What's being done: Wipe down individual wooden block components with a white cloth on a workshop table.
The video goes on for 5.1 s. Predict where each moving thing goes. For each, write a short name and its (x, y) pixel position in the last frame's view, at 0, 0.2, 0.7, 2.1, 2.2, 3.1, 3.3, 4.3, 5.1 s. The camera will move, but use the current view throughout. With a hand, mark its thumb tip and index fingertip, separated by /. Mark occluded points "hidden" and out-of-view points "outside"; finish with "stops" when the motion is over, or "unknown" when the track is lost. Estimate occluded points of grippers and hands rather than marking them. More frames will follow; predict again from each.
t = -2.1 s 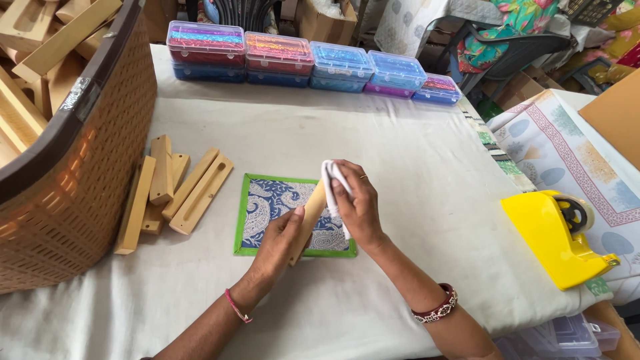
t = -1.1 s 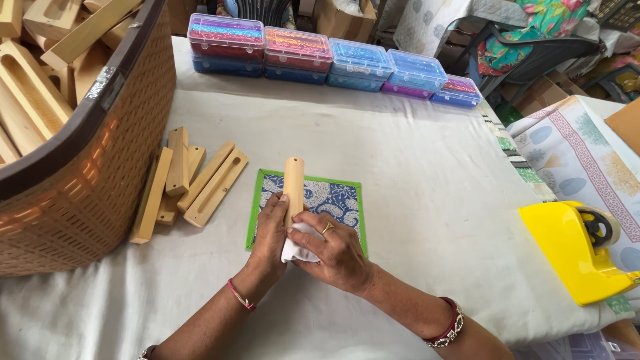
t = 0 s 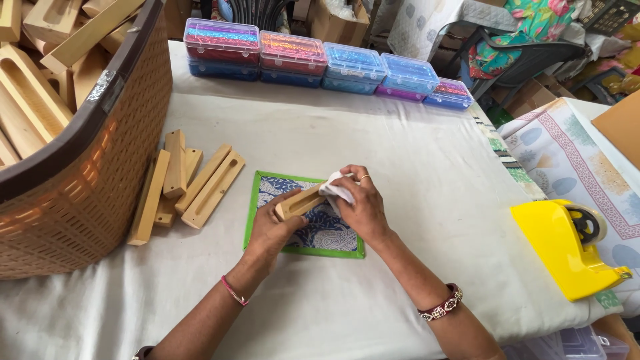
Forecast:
white cloth: (336, 190) (335, 192) (321, 203) (328, 187) (326, 191) (330, 194) (342, 189) (333, 191) (327, 191)
right hand: (337, 197)/(334, 184) (335, 200)/(331, 190) (320, 214)/(311, 209) (340, 195)/(331, 177) (336, 198)/(330, 181) (335, 200)/(326, 201) (355, 192)/(343, 185) (342, 195)/(332, 193) (337, 197)/(326, 184)

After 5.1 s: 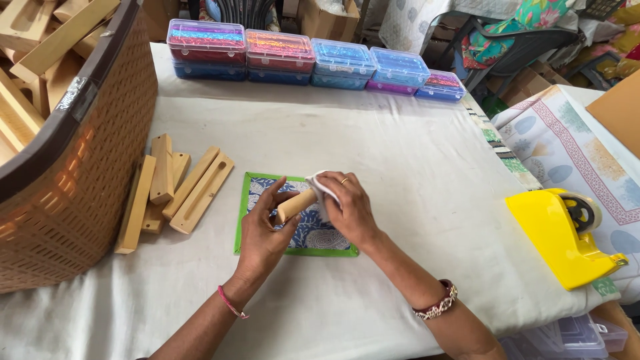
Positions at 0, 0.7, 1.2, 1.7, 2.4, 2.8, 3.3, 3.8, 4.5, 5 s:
white cloth: (320, 188) (318, 205) (327, 213) (326, 216) (314, 225) (327, 208) (356, 189) (357, 178) (330, 183) (298, 207)
slotted wooden block: (298, 203) (283, 194) (306, 203) (302, 207) (307, 220) (309, 227) (312, 203) (322, 224) (309, 219) (294, 204)
left hand: (299, 217)/(287, 181) (285, 200)/(250, 165) (307, 220)/(292, 167) (310, 220)/(283, 165) (307, 244)/(294, 179) (315, 239)/(306, 180) (303, 220)/(300, 199) (312, 212)/(322, 221) (296, 207)/(312, 203) (281, 205)/(296, 205)
right hand: (330, 194)/(319, 181) (326, 199)/(317, 190) (322, 208)/(323, 200) (338, 213)/(333, 199) (310, 224)/(315, 206) (326, 202)/(330, 189) (350, 174)/(348, 171) (353, 167)/(350, 165) (330, 186)/(335, 160) (305, 215)/(300, 195)

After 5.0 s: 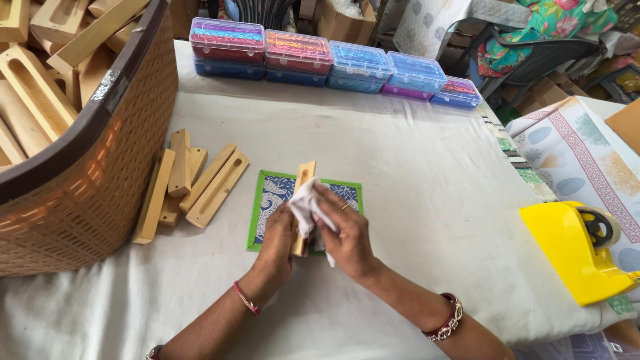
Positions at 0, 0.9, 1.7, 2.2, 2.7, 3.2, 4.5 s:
white cloth: (308, 208) (334, 190) (329, 200) (321, 209) (313, 219) (304, 230) (340, 207)
slotted wooden block: (304, 205) (315, 199) (297, 188) (397, 187) (407, 210) stops
flat slotted wooden block: (218, 189) (218, 189) (218, 189) (218, 189) (218, 189) (222, 186) (309, 212)
left hand: (290, 205)/(306, 206) (307, 207)/(313, 199) (298, 212)/(291, 188) (385, 186)/(387, 171) (327, 212)/(336, 182) (215, 215)/(195, 192) (288, 233)/(286, 204)
right hand: (314, 216)/(311, 196) (339, 207)/(327, 198) (325, 207)/(332, 196) (305, 241)/(295, 231) (315, 237)/(306, 223) (308, 238)/(299, 226) (349, 203)/(343, 200)

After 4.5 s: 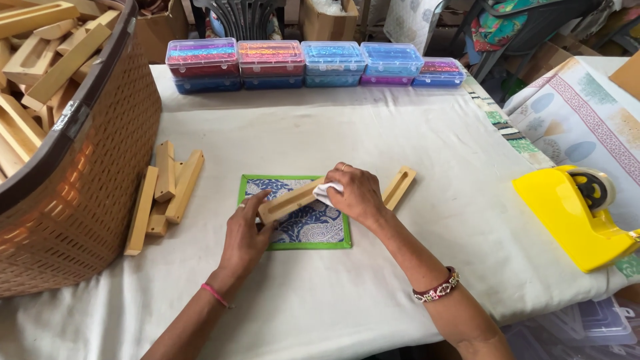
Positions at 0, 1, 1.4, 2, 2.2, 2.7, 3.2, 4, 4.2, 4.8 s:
white cloth: (326, 192) (315, 193) (274, 203) (305, 185) (278, 215) (324, 175) (326, 166) (281, 185) (316, 173) (310, 176)
left hand: (276, 220)/(271, 194) (285, 231)/(277, 205) (284, 225)/(265, 191) (286, 227)/(262, 188) (288, 232)/(261, 184) (284, 230)/(278, 204) (285, 231)/(283, 203) (270, 201)/(277, 215) (277, 208)/(279, 216) (291, 224)/(284, 213)
right hand: (334, 187)/(328, 185) (314, 194)/(315, 190) (282, 222)/(270, 203) (309, 203)/(303, 187) (292, 228)/(279, 222) (333, 183)/(326, 182) (334, 184)/(321, 180) (296, 209)/(279, 188) (329, 184)/(317, 160) (319, 194)/(308, 175)

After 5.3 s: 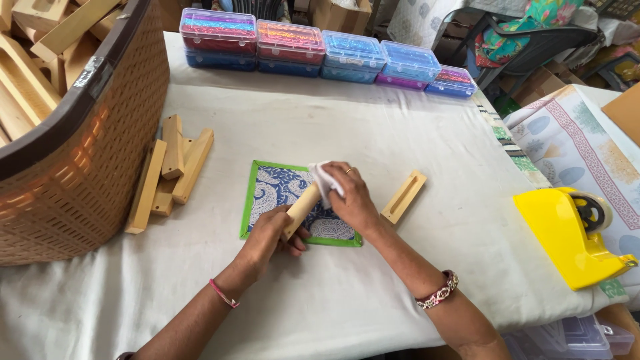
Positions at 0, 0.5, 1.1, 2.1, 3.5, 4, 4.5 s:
white cloth: (324, 181) (284, 217) (338, 184) (290, 211) (331, 193) (313, 203) (318, 194)
flat slotted wooden block: (302, 208) (292, 187) (313, 220) (273, 187) (290, 202) (299, 201) (297, 211)
left hand: (289, 219)/(302, 215) (257, 189)/(294, 198) (311, 219)/(315, 217) (264, 185)/(277, 187) (275, 190)/(294, 208) (287, 195)/(296, 225) (287, 193)/(297, 227)
right hand: (333, 191)/(323, 169) (303, 237)/(281, 226) (331, 176)/(330, 168) (294, 226)/(279, 205) (325, 188)/(328, 164) (320, 209)/(310, 205) (323, 203)/(316, 203)

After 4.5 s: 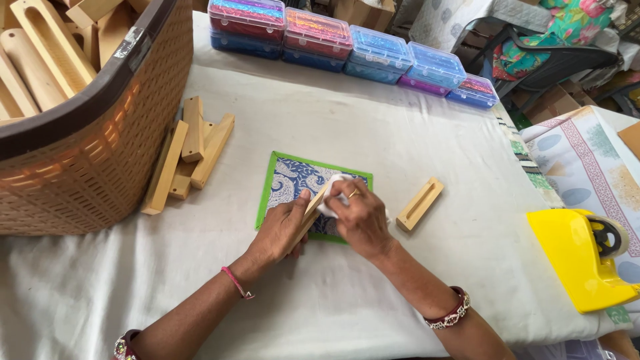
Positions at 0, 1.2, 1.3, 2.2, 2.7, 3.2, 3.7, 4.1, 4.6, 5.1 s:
white cloth: (333, 194) (315, 191) (303, 209) (330, 192) (333, 204) (312, 226) (358, 188) (362, 201) (339, 188) (295, 241)
flat slotted wooden block: (312, 209) (313, 199) (313, 189) (317, 187) (322, 196) (315, 195) (332, 223) (334, 221) (313, 204) (289, 182)
left hand: (305, 190)/(310, 225) (289, 183)/(315, 196) (286, 180)/(309, 188) (304, 193)/(308, 185) (316, 204)/(314, 193) (296, 190)/(306, 193) (330, 225)/(330, 211) (326, 217)/(331, 213) (308, 200)/(316, 211) (283, 183)/(293, 183)
right hand: (338, 203)/(330, 203) (321, 211)/(304, 196) (312, 233)/(293, 220) (331, 206)/(317, 196) (333, 211)/(331, 204) (311, 240)/(309, 233) (360, 174)/(351, 179) (379, 174)/(358, 171) (342, 191)/(340, 169) (307, 253)/(280, 242)

